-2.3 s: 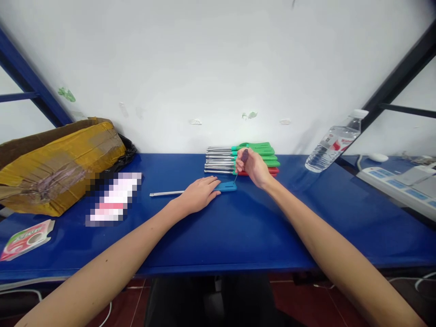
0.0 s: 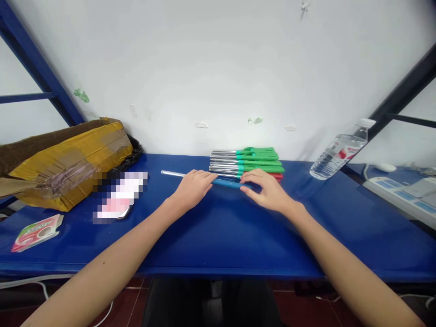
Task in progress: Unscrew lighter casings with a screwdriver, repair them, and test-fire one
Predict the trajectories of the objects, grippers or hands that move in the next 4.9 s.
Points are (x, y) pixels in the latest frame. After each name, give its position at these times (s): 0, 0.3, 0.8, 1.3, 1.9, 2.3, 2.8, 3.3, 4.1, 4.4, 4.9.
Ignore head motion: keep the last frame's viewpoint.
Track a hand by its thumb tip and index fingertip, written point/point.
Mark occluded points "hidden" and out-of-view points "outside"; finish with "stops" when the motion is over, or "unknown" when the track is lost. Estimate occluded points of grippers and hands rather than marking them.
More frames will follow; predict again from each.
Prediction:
blue long-neck lighter: (213, 181) (216, 181) (229, 170) (224, 185) (218, 185) (219, 186) (219, 187) (220, 189) (208, 173) (215, 168) (196, 164)
left hand: (212, 183)/(217, 179) (219, 184)/(226, 179) (216, 172)/(213, 156) (217, 163)/(226, 168) (210, 164)/(220, 170) (210, 169)/(223, 175) (210, 171)/(220, 178) (212, 173)/(223, 180) (196, 159)/(208, 165) (217, 178)/(217, 166) (198, 173)/(210, 166)
right hand: (242, 189)/(239, 185) (233, 193)/(227, 186) (233, 190)/(228, 179) (233, 195)/(221, 189) (219, 185)/(218, 190) (221, 189)/(220, 195) (221, 190)/(219, 196) (222, 191)/(222, 198) (230, 182)/(226, 182) (235, 175)/(230, 177) (227, 184)/(222, 182)

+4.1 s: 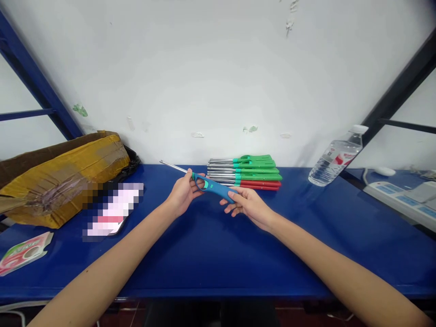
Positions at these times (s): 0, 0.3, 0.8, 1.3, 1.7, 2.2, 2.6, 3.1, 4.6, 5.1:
blue long-neck lighter: (204, 183) (210, 179) (192, 175) (171, 174) (172, 175) (175, 170) stops
left hand: (192, 169)/(204, 175) (213, 188)/(213, 176) (195, 184)/(206, 175) (178, 179)/(185, 171) (187, 185)/(185, 174) (192, 181)/(188, 172) (191, 182)/(186, 170) (191, 183)/(185, 171) (219, 212)/(219, 202) (211, 213)/(211, 205)
right hand: (226, 193)/(222, 192) (232, 185)/(227, 187) (224, 194)/(219, 192) (222, 202)/(216, 205) (234, 194)/(231, 196) (239, 187)/(236, 188) (252, 176)/(251, 165) (255, 176)/(253, 172) (222, 213)/(223, 209) (236, 198)/(237, 196)

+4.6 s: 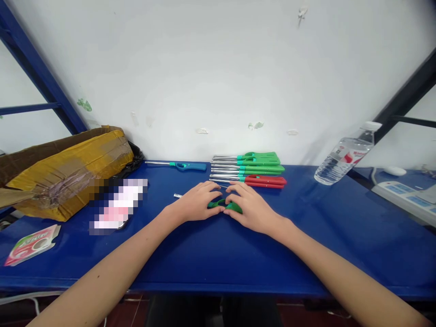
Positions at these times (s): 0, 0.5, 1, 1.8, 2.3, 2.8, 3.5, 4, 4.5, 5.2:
small screwdriver with red and clear handle: hidden (238, 191) (243, 183) (251, 184) (256, 186) (264, 182) (257, 183) stops
green long-neck lighter: (215, 203) (218, 204) (217, 204) (215, 195) (213, 196) (212, 196) (213, 193) (210, 200) stops
left hand: (223, 209)/(223, 198) (215, 210)/(215, 201) (220, 210)/(224, 202) (220, 202)/(222, 193) (220, 199)/(221, 194) (218, 198)/(219, 196) (216, 199)/(228, 190) (217, 205)/(223, 192) (220, 205)/(229, 194) (220, 205)/(228, 193)
right hand: (226, 210)/(227, 206) (240, 195)/(241, 193) (243, 180)/(243, 182) (254, 151)/(247, 156) (256, 156)/(244, 156) (262, 151)/(253, 160) (264, 150)/(252, 164) (256, 158)/(246, 170) (257, 156)/(250, 168) (253, 158)/(250, 171)

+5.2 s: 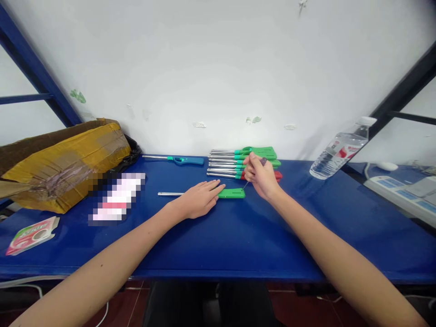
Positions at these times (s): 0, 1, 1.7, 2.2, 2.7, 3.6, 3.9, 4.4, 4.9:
right hand: (250, 152)/(246, 165) (256, 150)/(249, 160) (256, 146)/(257, 166) (254, 150)/(253, 164) (259, 149)/(253, 164) (262, 146)/(262, 175) (253, 156)/(252, 165) (260, 147)/(256, 166) (261, 145)/(257, 170)

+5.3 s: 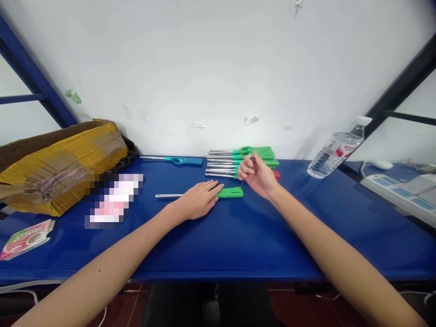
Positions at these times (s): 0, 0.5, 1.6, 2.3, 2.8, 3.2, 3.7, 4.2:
right hand: (256, 145)/(252, 167) (256, 143)/(250, 160) (256, 146)/(249, 162) (254, 149)/(250, 160) (264, 144)/(257, 167) (268, 144)/(259, 170) (260, 145)/(257, 166) (258, 146)/(254, 161)

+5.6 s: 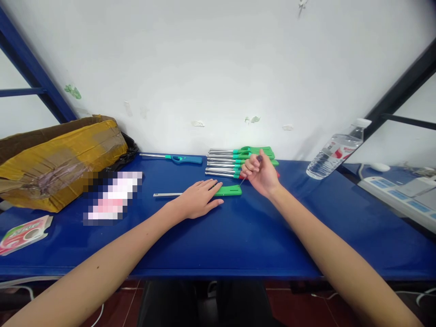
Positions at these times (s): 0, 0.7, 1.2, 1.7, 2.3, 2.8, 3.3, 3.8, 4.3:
right hand: (264, 143)/(260, 167) (262, 144)/(257, 168) (263, 144)/(255, 162) (253, 149)/(250, 160) (253, 149)/(250, 162) (254, 148)/(249, 160) (263, 143)/(258, 166) stops

